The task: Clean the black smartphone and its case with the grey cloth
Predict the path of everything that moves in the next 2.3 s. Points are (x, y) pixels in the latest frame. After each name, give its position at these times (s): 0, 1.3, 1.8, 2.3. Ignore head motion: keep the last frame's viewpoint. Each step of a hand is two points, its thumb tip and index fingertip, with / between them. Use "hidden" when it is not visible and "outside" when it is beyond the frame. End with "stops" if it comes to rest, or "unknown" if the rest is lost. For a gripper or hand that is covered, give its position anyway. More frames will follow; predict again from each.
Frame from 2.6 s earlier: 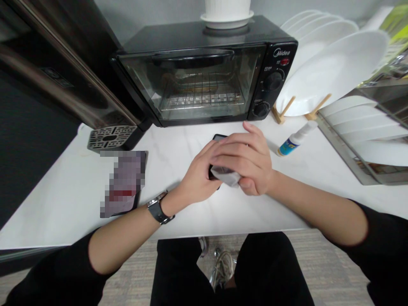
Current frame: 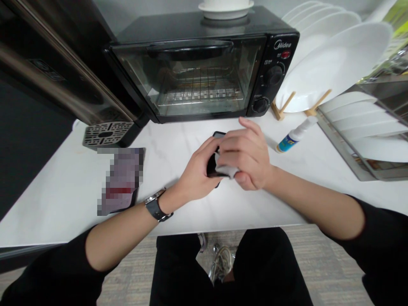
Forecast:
black smartphone: (213, 166) (219, 159) (218, 161) (210, 167)
grey cleaning cloth: (226, 168) (226, 144) (231, 149) (223, 168)
left hand: (235, 169)/(232, 151) (229, 164)/(230, 147) (228, 165)/(229, 150) (232, 171)/(228, 155)
right hand: (235, 177)/(217, 165) (239, 155)/(216, 145) (241, 176)/(219, 147) (218, 199)/(216, 160)

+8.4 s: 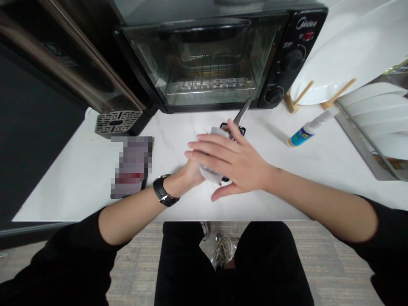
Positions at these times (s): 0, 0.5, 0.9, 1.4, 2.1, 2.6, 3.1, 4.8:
black smartphone: hidden (222, 152) (237, 145) (207, 107) (239, 135) (232, 148) hidden (226, 153)
grey cleaning cloth: (213, 162) (234, 134) (276, 115) (248, 123) (267, 119) (253, 131) (250, 158) (251, 152)
right hand: (211, 194)/(194, 144) (234, 160)/(212, 133) (278, 126)/(259, 118) (250, 119)/(244, 131) (271, 127)/(254, 110) (257, 145)/(232, 122) (259, 170)/(230, 142) (240, 145)/(226, 143)

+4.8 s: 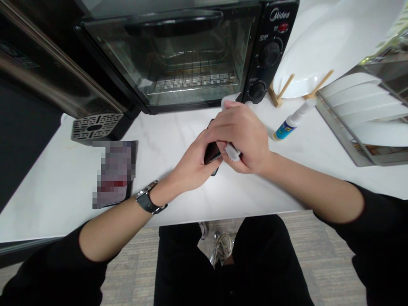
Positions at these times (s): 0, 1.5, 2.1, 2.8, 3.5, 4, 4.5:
black smartphone: (212, 152) (216, 159) (214, 152) (210, 148) (209, 141) (216, 157) (215, 159)
grey cleaning cloth: (232, 150) (207, 136) (208, 131) (207, 145) (208, 157) (203, 131) (210, 136)
left hand: (225, 154)/(228, 134) (195, 113)/(223, 122) (188, 112)/(220, 119) (188, 113)/(221, 121) (185, 120)/(214, 120) (189, 121)/(222, 120) (189, 120)/(219, 121)
right hand: (220, 143)/(205, 143) (216, 133)/(197, 111) (211, 142)/(204, 120) (206, 168)/(193, 137) (205, 161)/(200, 161) (208, 145)/(199, 144) (212, 140)/(203, 143)

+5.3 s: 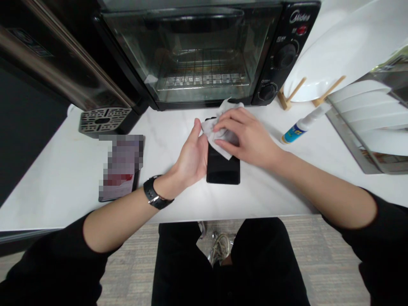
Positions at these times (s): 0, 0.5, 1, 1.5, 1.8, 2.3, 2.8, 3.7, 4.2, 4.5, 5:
black smartphone: (223, 158) (219, 147) (218, 143) (217, 136) (219, 155) (219, 160) (217, 140) (218, 152) (219, 159) (215, 136) (215, 135)
grey cleaning cloth: (221, 133) (211, 142) (215, 149) (210, 165) (218, 145) (218, 140) (207, 171) (209, 168) (218, 144) (206, 170) (213, 162)
left hand: (199, 118)/(228, 119) (190, 119)/(215, 116) (197, 123)/(221, 118) (190, 122)/(223, 121) (192, 120)/(223, 121) (197, 121)/(228, 122) (192, 122)/(227, 128) unknown
right hand: (216, 145)/(213, 135) (211, 177)/(196, 138) (216, 153)/(205, 152) (214, 178)/(212, 180) (222, 152)/(210, 144) (221, 150)/(210, 138) (217, 191)/(204, 183) (215, 192)/(203, 175) (222, 146)/(209, 132) (219, 180)/(211, 178) (216, 189)/(205, 167)

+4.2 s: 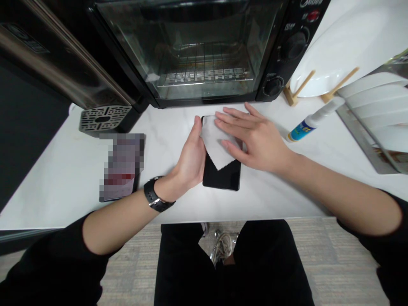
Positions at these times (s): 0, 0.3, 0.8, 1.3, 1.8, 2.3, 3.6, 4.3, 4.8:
black smartphone: (221, 158) (217, 134) (217, 134) (222, 155) (220, 155) (213, 128) (221, 163) (215, 133) (216, 140)
grey cleaning cloth: (220, 143) (208, 170) (215, 162) (219, 143) (220, 135) (222, 157) (217, 133) (214, 154) (214, 147)
left hand: (200, 116)/(224, 111) (191, 120)/(224, 115) (197, 121)/(225, 118) (199, 120)/(227, 120) (197, 117)/(223, 114) (193, 117)/(219, 113) (192, 112)/(214, 109) (189, 108)/(214, 106) (195, 109)/(215, 105)
right hand: (224, 144)/(211, 130) (221, 181)/(213, 178) (219, 190)/(206, 167) (219, 162)/(209, 134) (225, 143)/(215, 130) (224, 165)/(219, 162) (222, 168)/(206, 142) (219, 176)/(200, 160) (219, 163)/(211, 156)

